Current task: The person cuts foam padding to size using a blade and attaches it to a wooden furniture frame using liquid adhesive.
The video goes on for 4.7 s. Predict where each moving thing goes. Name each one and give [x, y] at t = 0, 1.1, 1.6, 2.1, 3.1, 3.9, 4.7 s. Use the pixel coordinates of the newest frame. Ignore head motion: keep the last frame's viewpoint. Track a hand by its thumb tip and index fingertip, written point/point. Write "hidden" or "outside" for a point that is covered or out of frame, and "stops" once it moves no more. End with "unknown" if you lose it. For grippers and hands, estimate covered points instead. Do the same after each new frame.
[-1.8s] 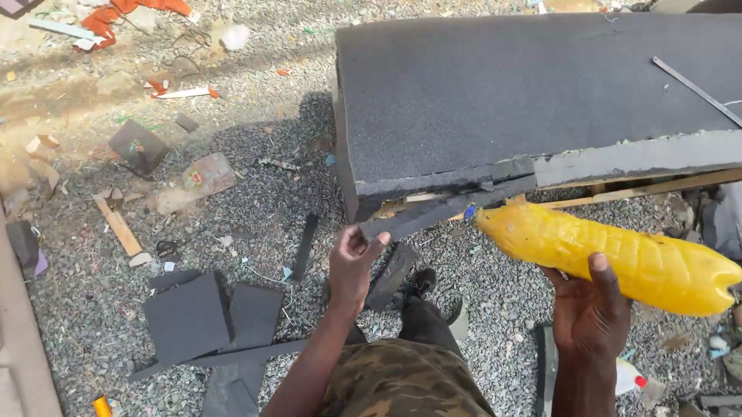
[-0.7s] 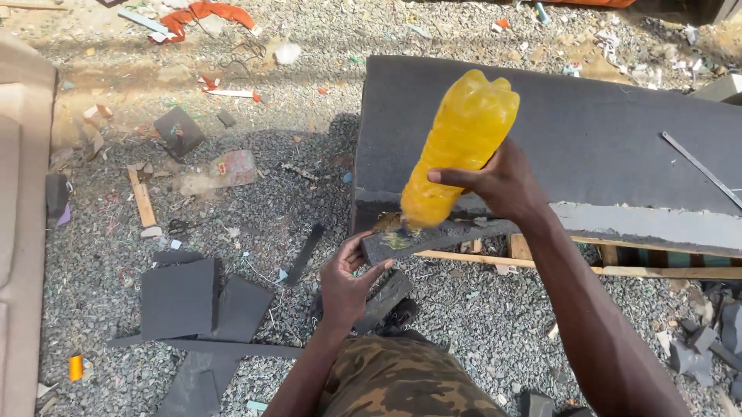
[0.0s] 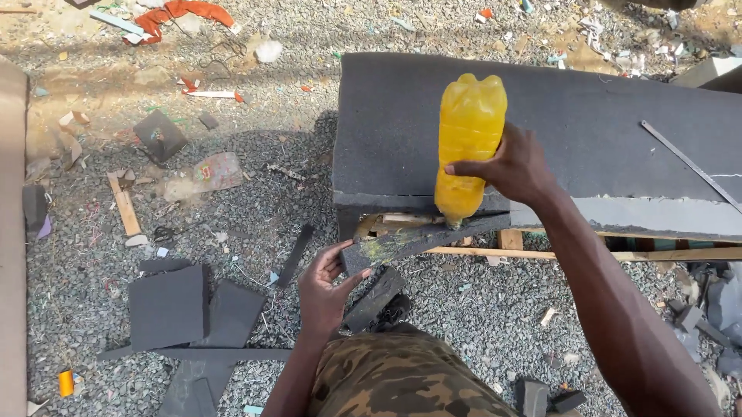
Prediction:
yellow plastic glue bottle: [468, 148] [496, 147] [516, 180] [471, 230] [437, 268] [492, 281] [576, 269]
dark grey foam padding strip: [424, 236] [420, 247] [415, 251] [361, 264] [382, 247] [402, 231] [403, 234]
left hand: [370, 276]/[347, 245] [364, 286]/[352, 261] [363, 286]/[351, 262] [363, 280]/[347, 250] [344, 265]/[340, 254] [344, 248]/[334, 235] [347, 256]/[336, 235]
right hand: [442, 165]/[457, 137] [471, 172]/[511, 123] [488, 189]/[523, 166] [461, 228]/[477, 216] [431, 257]/[453, 259] [483, 269]/[506, 283] [559, 246]/[600, 268]

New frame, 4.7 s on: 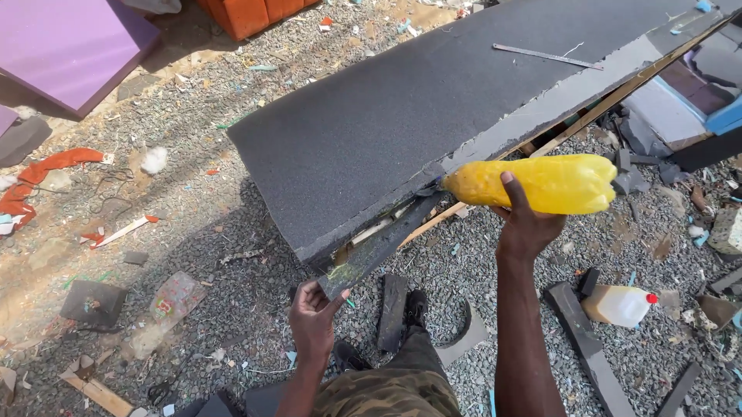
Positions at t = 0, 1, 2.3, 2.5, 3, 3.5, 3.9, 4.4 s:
yellow plastic glue bottle: [530, 185] [511, 203] [428, 239] [409, 248] [410, 266] [413, 256] [492, 250] [513, 243]
dark grey foam padding strip: [383, 244] [379, 245] [344, 270] [338, 276] [332, 281] [342, 275] [377, 232] [382, 229]
left hand: [349, 295]/[327, 283] [346, 292]/[325, 281] [337, 283]/[331, 284] [338, 287]/[333, 283] [341, 290]/[336, 283] [338, 291]/[331, 288] [329, 270]/[321, 267] [326, 268]/[329, 266]
right hand: [507, 177]/[546, 173] [489, 196]/[515, 190] [403, 233]/[433, 219] [396, 248]/[435, 222] [378, 276]/[411, 242] [407, 252]/[430, 236] [510, 249]/[497, 234] [540, 248]/[520, 235]

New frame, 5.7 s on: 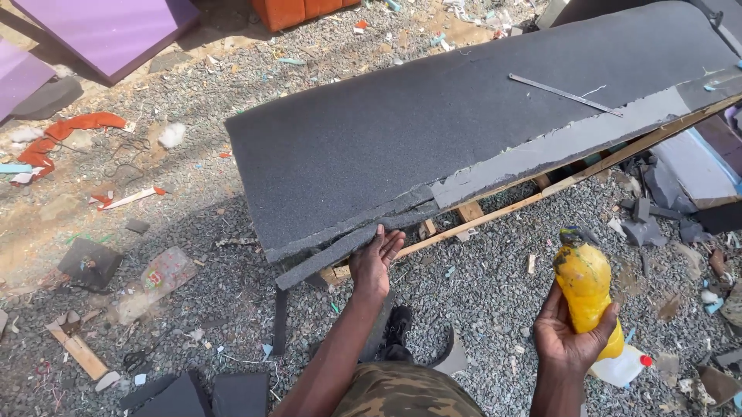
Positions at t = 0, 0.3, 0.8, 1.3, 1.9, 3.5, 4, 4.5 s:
yellow plastic glue bottle: [587, 292] [590, 271] [584, 248] [549, 222] [556, 265] [489, 297] [476, 248] [476, 248]
left hand: [383, 229]/[389, 230] [423, 250]/[430, 257] [393, 254]/[393, 255] [356, 270]/[356, 273] [341, 266]/[338, 271] unknown
right hand: [618, 301]/[592, 288] [623, 277]/[597, 267] [620, 250]/[593, 242] [579, 227]/[551, 223] [581, 272]/[557, 257] [511, 283]/[506, 288] [483, 243]/[479, 249] [591, 231]/[591, 233]

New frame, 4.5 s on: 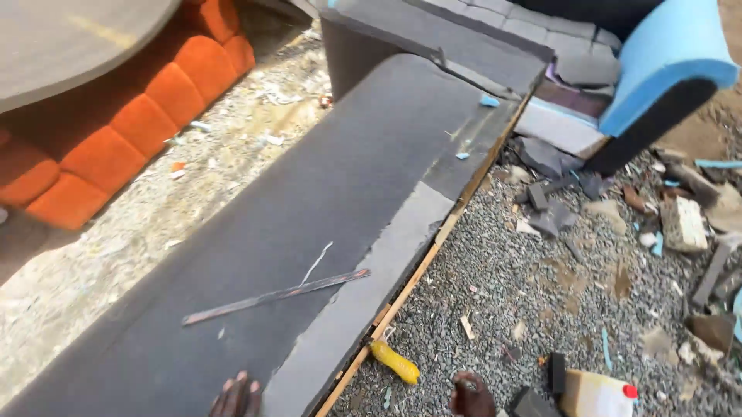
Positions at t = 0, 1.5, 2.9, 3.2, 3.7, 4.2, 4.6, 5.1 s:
long thin metal blade: [278, 295] outside outside outside outside outside outside outside
left hand: [246, 412]/[257, 384] outside outside outside outside outside outside outside
right hand: [461, 368]/[465, 363] outside outside outside outside outside outside outside

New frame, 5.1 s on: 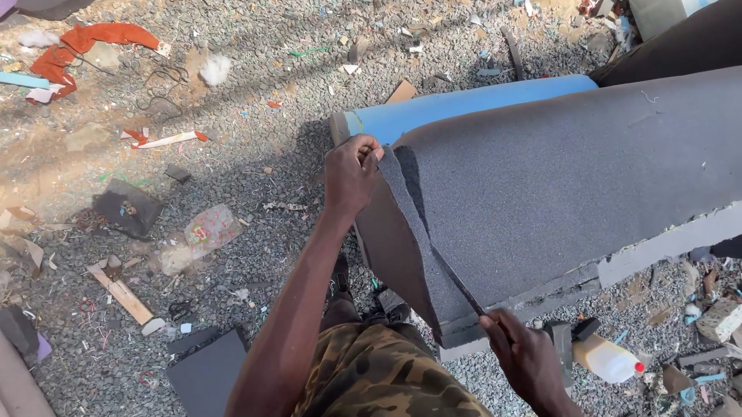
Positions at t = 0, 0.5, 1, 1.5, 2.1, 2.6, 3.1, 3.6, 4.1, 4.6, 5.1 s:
long thin metal blade: [452, 276] [454, 304] [458, 322] [470, 342] [466, 341] [464, 350] [456, 359] [448, 358] [429, 359] [466, 260] [423, 176]
thick dark foam offcut: [412, 220] [409, 228] [391, 209] [387, 183] [384, 170] [381, 171] [388, 170] [381, 181] [226, 184] [209, 305] [209, 305]
left hand: [378, 152]/[379, 153] [370, 156]/[369, 154] [352, 175]/[336, 170] [430, 303]/[423, 306] [442, 330]/[425, 326] [450, 339]/[435, 332] [441, 332]/[435, 332] [434, 329]/[428, 327] [313, 339]/[275, 328] [394, 282]/[391, 288] [380, 205]/[378, 212]
right hand: [482, 322]/[482, 327] [491, 359]/[490, 365] [508, 380]/[505, 382] [513, 394]/[513, 392] [505, 392]/[504, 392] [498, 399]/[495, 400] [481, 415]/[477, 415] [463, 398]/[461, 397] outside [477, 347]/[468, 354] [442, 251]/[438, 267]

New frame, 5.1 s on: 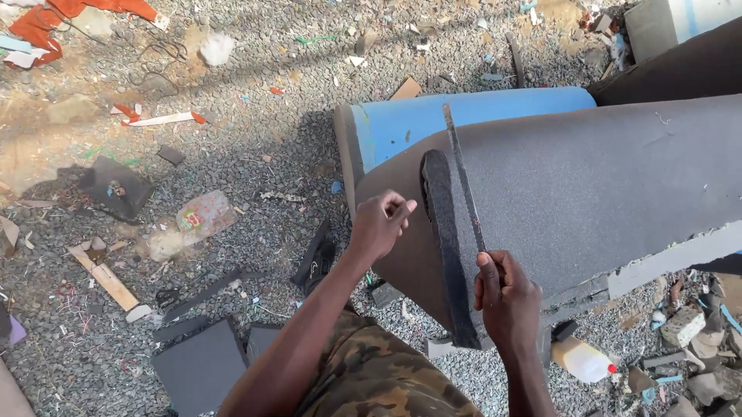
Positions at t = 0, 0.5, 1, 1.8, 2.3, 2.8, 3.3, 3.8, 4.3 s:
long thin metal blade: [465, 182] [440, 125] [434, 135] [453, 132] [452, 158] [456, 177] [458, 188] [459, 221] [457, 245]
thin grey foam sliver: hidden hidden hidden hidden hidden [454, 174] [462, 182] [455, 195] [458, 211]
left hand: [413, 207]/[409, 214] [432, 142]/[431, 141] [431, 140]/[427, 148] [445, 148]/[449, 148] [448, 152]/[448, 154] [457, 163]/[451, 165] [462, 162]/[450, 169] [437, 163]/[441, 162] [440, 169]/[444, 167]
right hand: [482, 259]/[475, 274] [452, 177]/[447, 192] [443, 199]/[439, 212] [476, 190]/[468, 207] [483, 210]/[474, 224] [490, 228]/[484, 242] [496, 245]/[493, 253] [503, 270]/[499, 277] [511, 298]/[510, 306]

